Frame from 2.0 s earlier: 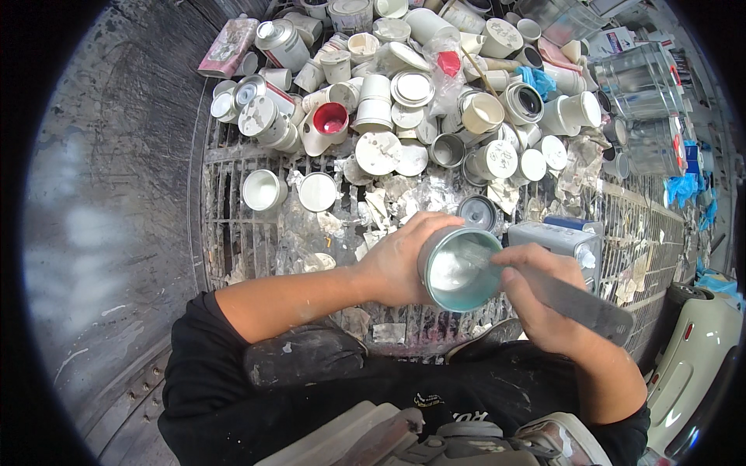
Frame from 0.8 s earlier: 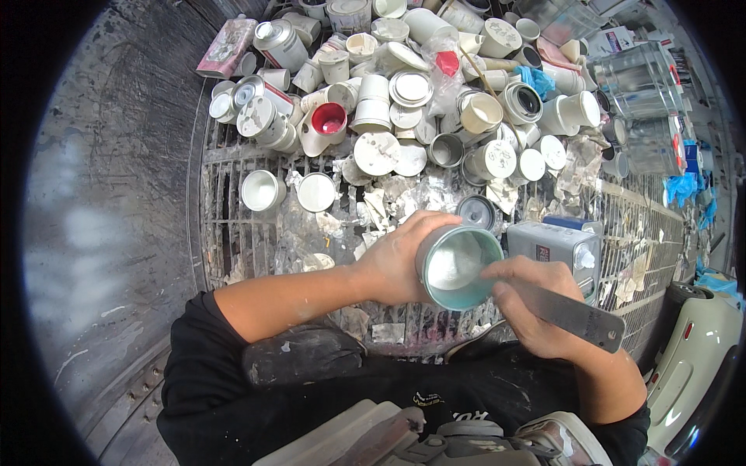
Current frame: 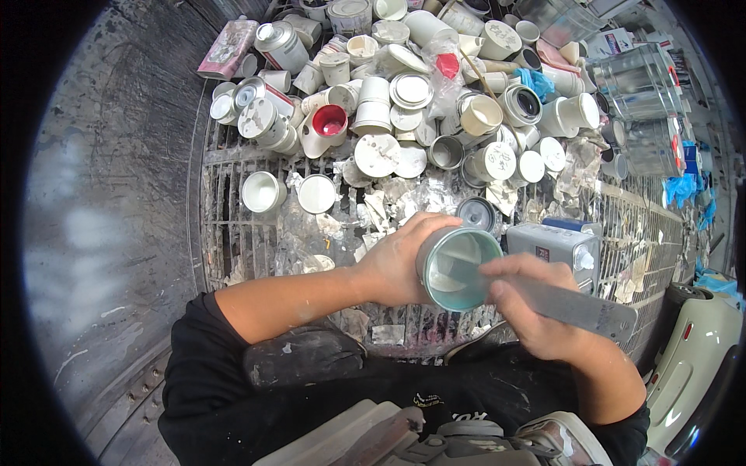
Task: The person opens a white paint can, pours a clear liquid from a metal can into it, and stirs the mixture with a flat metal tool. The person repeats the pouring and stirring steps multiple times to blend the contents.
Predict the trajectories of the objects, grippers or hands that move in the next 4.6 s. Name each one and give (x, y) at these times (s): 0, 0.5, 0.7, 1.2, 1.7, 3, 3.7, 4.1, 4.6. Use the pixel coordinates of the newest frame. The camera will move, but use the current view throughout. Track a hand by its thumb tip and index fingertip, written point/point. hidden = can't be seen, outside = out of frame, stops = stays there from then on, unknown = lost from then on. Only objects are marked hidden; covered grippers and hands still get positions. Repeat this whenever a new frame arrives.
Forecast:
flat metal stirring tool: (545, 299) (546, 289) (542, 290) (543, 289) (540, 289) (537, 298) (536, 297) (540, 292) (550, 279)
right hand: (496, 288)/(487, 275) (502, 270)/(493, 257) (498, 277)/(488, 265) (496, 275)/(486, 254) (494, 278)/(483, 263) (489, 283)/(480, 271) (492, 283)/(480, 269) (492, 281)/(481, 267) (502, 265)/(495, 257)

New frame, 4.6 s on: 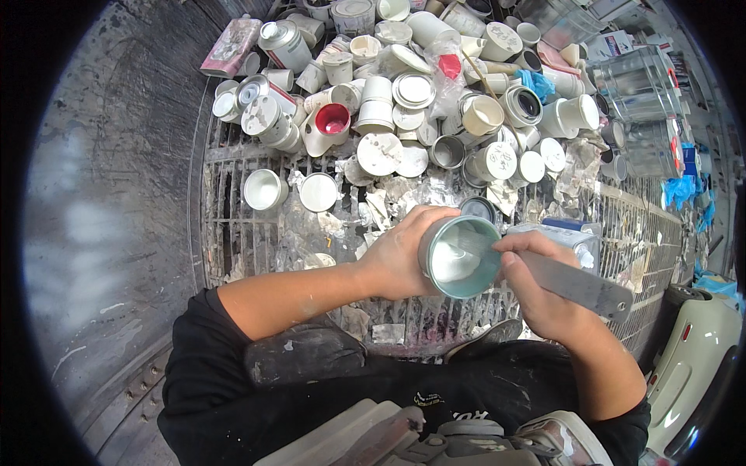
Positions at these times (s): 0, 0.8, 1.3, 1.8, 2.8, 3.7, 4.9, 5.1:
flat metal stirring tool: (551, 276) (543, 288) (538, 283) (547, 275) (551, 277) (543, 281) (542, 287) (541, 289)
right hand: (504, 262)/(497, 254) (496, 273)/(489, 259) (495, 271)/(486, 257) (501, 263)/(495, 246) (502, 267)/(493, 251) (497, 273)/(487, 260) (500, 267)/(491, 252) (496, 275)/(485, 260)

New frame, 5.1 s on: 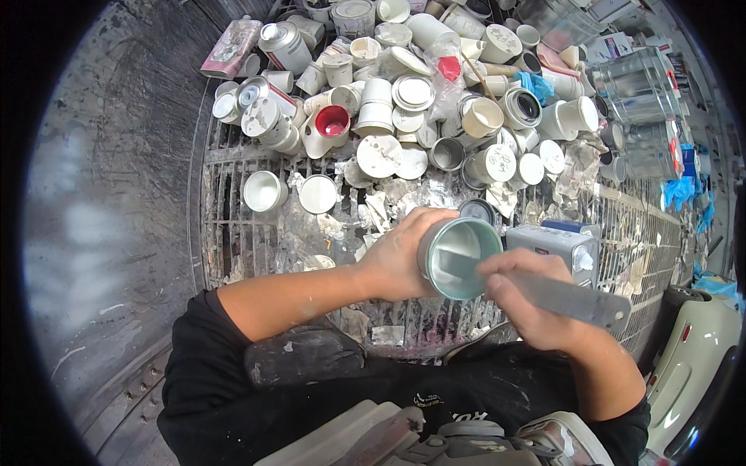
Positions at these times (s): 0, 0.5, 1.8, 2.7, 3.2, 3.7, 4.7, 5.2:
flat metal stirring tool: (540, 291) (545, 277) (551, 277) (537, 304) (550, 281) (536, 304) (542, 296) (552, 274)
right hand: (495, 277)/(484, 262) (498, 268)/(489, 249) (502, 266)/(492, 251) (492, 282)/(484, 266) (501, 271)/(490, 254) (492, 285)/(481, 270) (497, 276)/(487, 265) (506, 267)/(496, 247)

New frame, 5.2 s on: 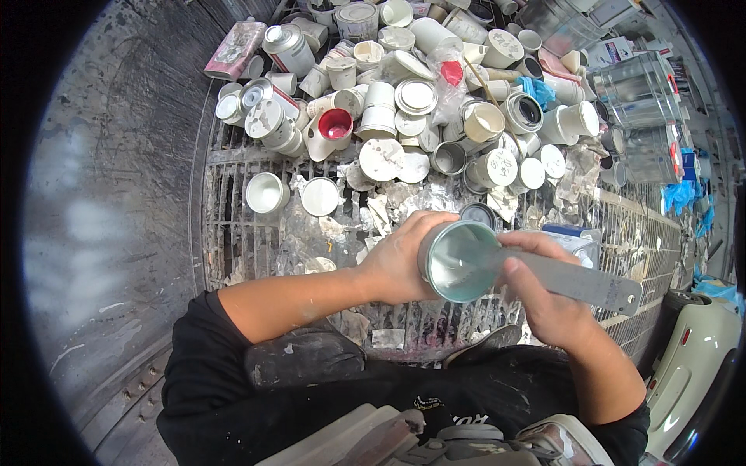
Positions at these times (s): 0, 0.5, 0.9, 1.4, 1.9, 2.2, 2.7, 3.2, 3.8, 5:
flat metal stirring tool: (552, 277) (543, 298) (536, 295) (544, 286) (538, 295) (538, 301) (551, 282) (536, 301) (538, 298) (547, 282)
right hand: (507, 270)/(497, 250) (496, 283)/(488, 267) (498, 279)/(485, 266) (502, 273)/(491, 263) (498, 279)/(486, 270) (493, 288)/(484, 276) (502, 272)/(491, 260) (492, 285)/(483, 270) (495, 281)/(487, 264) (500, 275)/(493, 261)

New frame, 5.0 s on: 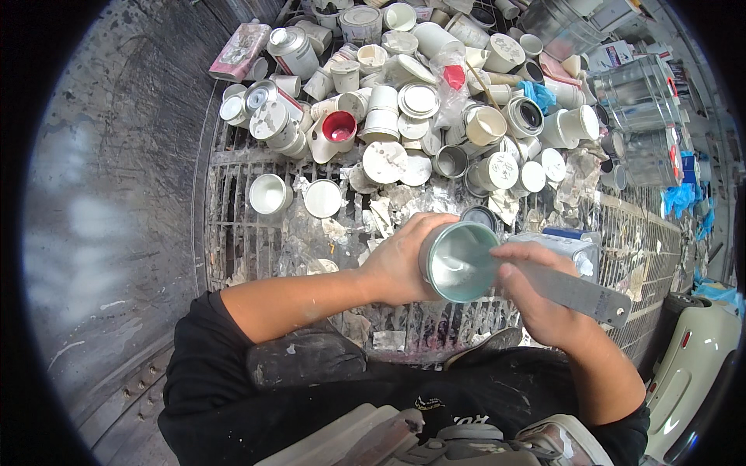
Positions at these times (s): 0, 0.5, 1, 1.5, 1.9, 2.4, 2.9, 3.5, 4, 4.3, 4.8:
flat metal stirring tool: (548, 283) (538, 304) (548, 282) (535, 309) (539, 295) (546, 287) (541, 294) (538, 297) (545, 292) (545, 285) (543, 279)
right hand: (501, 275)/(495, 262) (496, 283)/(487, 269) (500, 274)/(492, 259) (491, 289)/(483, 272) (496, 284)/(488, 270) (501, 276)/(494, 260) (499, 279)/(489, 267) (495, 285)/(483, 268) (502, 273)/(493, 258) stops

